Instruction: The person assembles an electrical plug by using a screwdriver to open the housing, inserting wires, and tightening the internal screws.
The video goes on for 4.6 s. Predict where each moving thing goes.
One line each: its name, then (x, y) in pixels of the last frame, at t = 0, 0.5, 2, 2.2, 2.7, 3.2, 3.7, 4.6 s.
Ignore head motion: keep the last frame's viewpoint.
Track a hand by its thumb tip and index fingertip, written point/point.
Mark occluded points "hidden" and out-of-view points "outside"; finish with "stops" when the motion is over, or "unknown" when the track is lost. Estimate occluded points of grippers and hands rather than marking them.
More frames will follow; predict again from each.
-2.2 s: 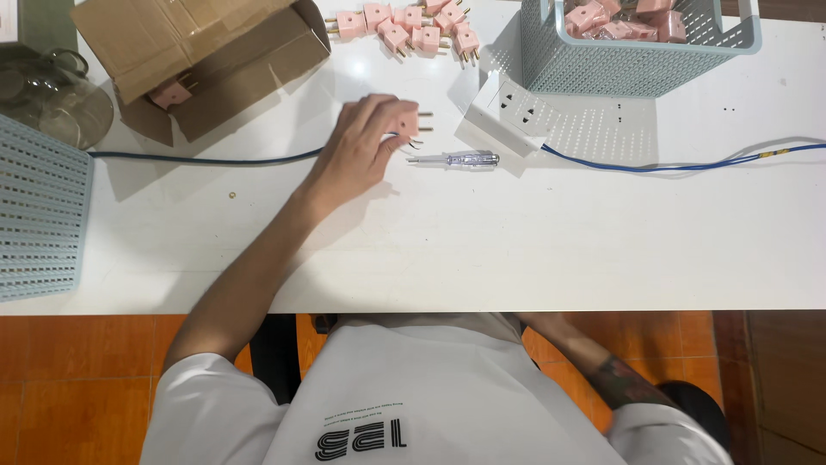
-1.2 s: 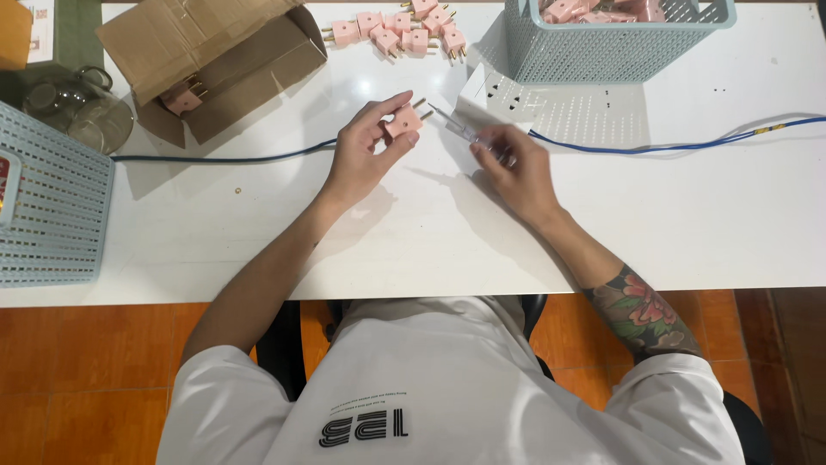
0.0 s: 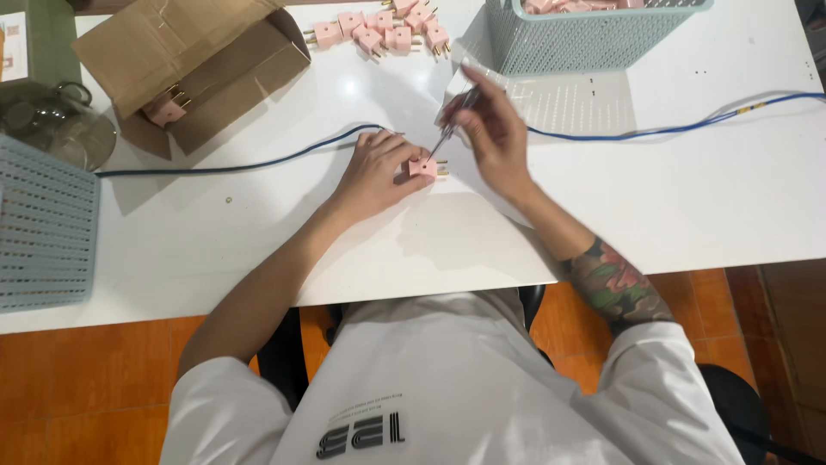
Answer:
clear-handled tester screwdriver: (450, 124) (451, 136) (437, 158) (438, 156) (435, 160) (437, 164) (436, 162) (453, 139)
right hand: (458, 113)/(467, 70) (468, 140)/(468, 110) (439, 149)/(428, 141) (433, 155)/(428, 144) (431, 161)/(423, 139) (435, 163)/(427, 145) (435, 161)/(427, 145) (431, 188)/(429, 164)

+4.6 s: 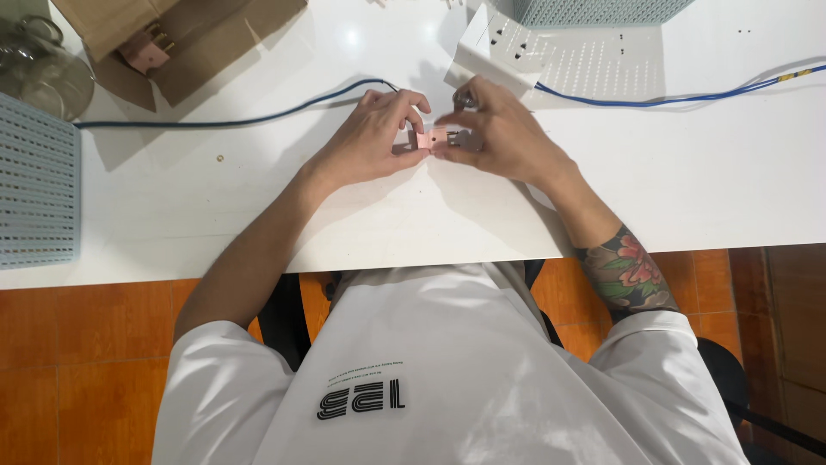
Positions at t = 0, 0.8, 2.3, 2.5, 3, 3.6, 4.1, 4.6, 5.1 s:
pink two-pin plug body: (432, 138) (448, 103) (412, 113) (420, 143) stops
pink plug cover half: hidden (423, 133) (439, 115) stops
clear-handled tester screwdriver: (465, 99) (485, 76) (474, 88) (482, 83) (465, 101) (458, 113) (451, 121) (454, 125) (453, 128)
left hand: (427, 152)/(425, 117) (428, 154)/(429, 104) (421, 126)/(421, 95) (430, 160)/(436, 129) (434, 163)/(427, 141) (436, 157)/(428, 145) stops
right hand: (437, 154)/(437, 128) (450, 118)/(462, 102) (445, 129)/(451, 104) (462, 112)/(450, 85) (467, 102)/(462, 77) (463, 113)/(454, 69) (467, 121)/(445, 100) (465, 118)/(444, 110) (462, 122)/(440, 119)

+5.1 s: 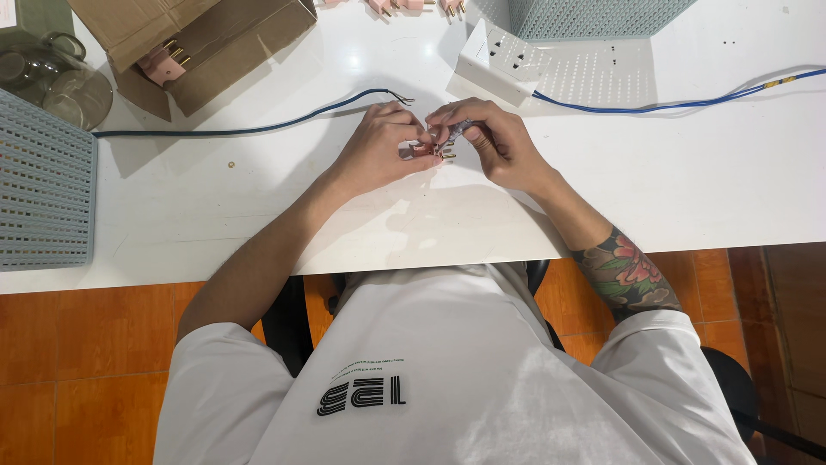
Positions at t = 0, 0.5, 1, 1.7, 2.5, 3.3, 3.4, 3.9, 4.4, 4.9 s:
clear-handled tester screwdriver: (457, 130) (456, 130) (445, 125) (444, 136) (450, 130) (448, 127) (450, 124) (486, 95) (488, 94) (478, 78)
left hand: (437, 160)/(429, 149) (437, 159)/(430, 149) (438, 163)/(429, 152) (442, 160)/(432, 149) (437, 163)/(430, 145) (439, 159)/(429, 148) (437, 161)/(426, 148) (415, 124)/(412, 109) (417, 127)/(417, 97) (394, 87)/(395, 87)
right hand: (465, 125)/(444, 122) (466, 124)/(444, 121) (436, 129)/(430, 103) (441, 138)/(431, 114) (454, 126)/(443, 93) (442, 137)/(440, 100) (447, 132)/(444, 90) (488, 93)/(506, 49) (482, 92)/(499, 48) (481, 81)/(500, 73)

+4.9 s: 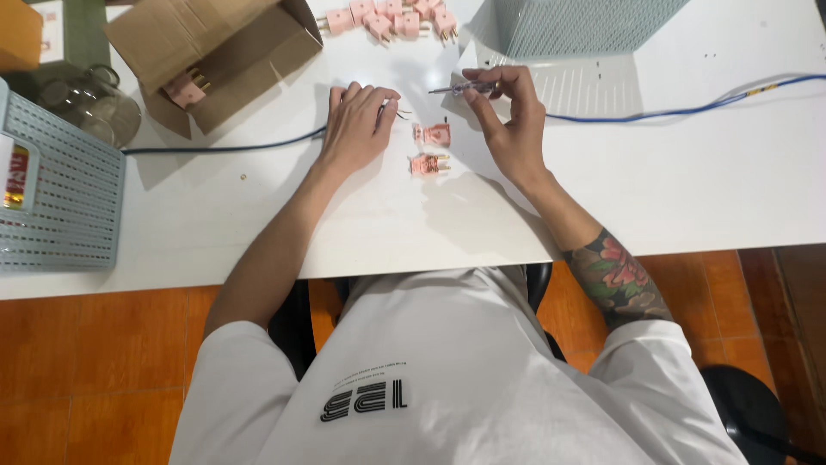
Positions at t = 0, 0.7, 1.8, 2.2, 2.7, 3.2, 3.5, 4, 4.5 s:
clear-handled tester screwdriver: (466, 88) (439, 96) stops
left hand: (392, 103)/(394, 103) (398, 110)/(393, 116) (421, 131)/(408, 143) (417, 133)/(405, 141) (420, 135)/(408, 151) (414, 127)/(403, 150) (412, 130)/(397, 143) (426, 176)/(418, 141) (424, 165)/(409, 142)
right hand: (469, 91)/(486, 83) (464, 113)/(456, 104) (430, 137)/(437, 130) (430, 136)/(431, 133) (425, 139)/(428, 137) (429, 134)/(435, 129) (438, 129)/(439, 132) (442, 161)/(440, 151) (439, 155)/(442, 147)

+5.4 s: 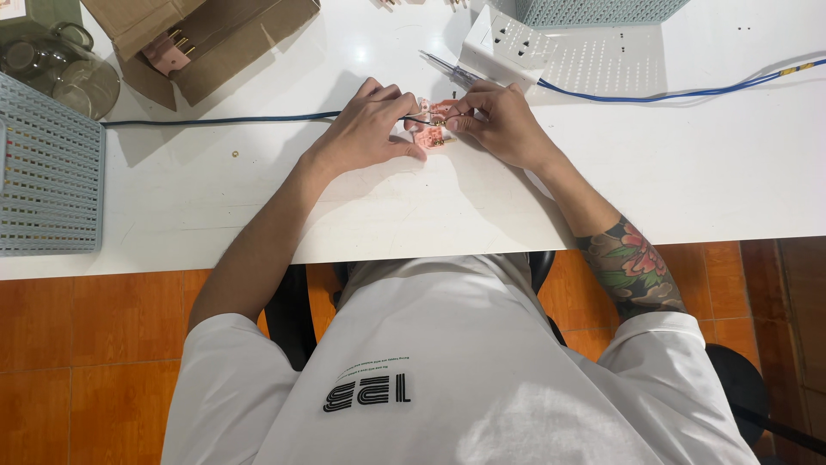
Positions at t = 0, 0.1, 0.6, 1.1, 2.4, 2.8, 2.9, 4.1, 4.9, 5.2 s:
small brass plug pin: (445, 121) (446, 116) (437, 114) (438, 113) (459, 92) (460, 90) (458, 89) (436, 112) stops
left hand: (427, 160)/(401, 128) (429, 159)/(405, 123) (421, 118)/(405, 122) (421, 128)/(408, 120) (420, 112)/(412, 118) (422, 98)/(421, 100) (423, 101)/(421, 98) (433, 113)/(433, 100) (430, 113)/(429, 106) (438, 128)/(420, 78)
right hand: (447, 122)/(446, 116) (443, 120)/(444, 115) (432, 126)/(436, 116) (431, 120)/(429, 109) (453, 95)/(451, 87) (455, 94)/(455, 86) (451, 95)/(453, 87) (435, 118)/(433, 108) stops

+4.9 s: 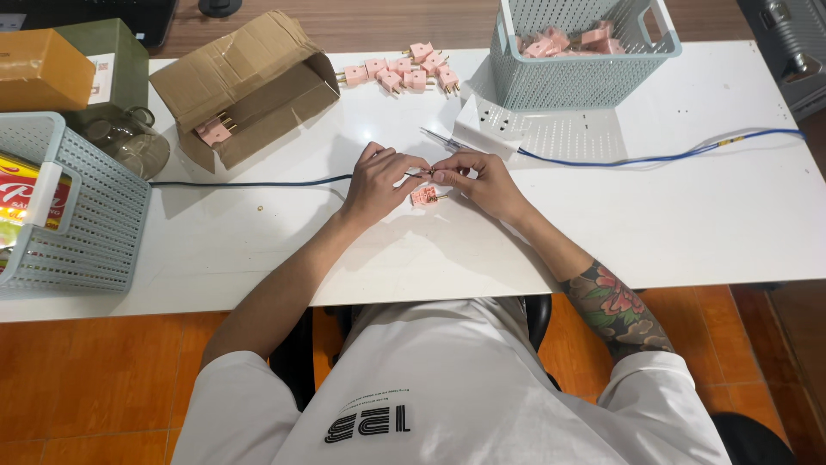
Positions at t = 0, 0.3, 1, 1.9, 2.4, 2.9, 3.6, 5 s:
left hand: (428, 173)/(428, 166) (436, 184)/(420, 145) (409, 168)/(407, 177) (418, 175)/(417, 183) (421, 184)/(419, 193) (421, 204)/(421, 177) (419, 203)/(422, 186) (418, 198)/(419, 189)
right hand: (432, 178)/(431, 169) (433, 173)/(434, 165) (436, 171)/(437, 166) (433, 179)/(434, 172) (429, 184)/(430, 176) (429, 187)/(429, 181) (434, 190)/(432, 186) (429, 185)/(432, 179)

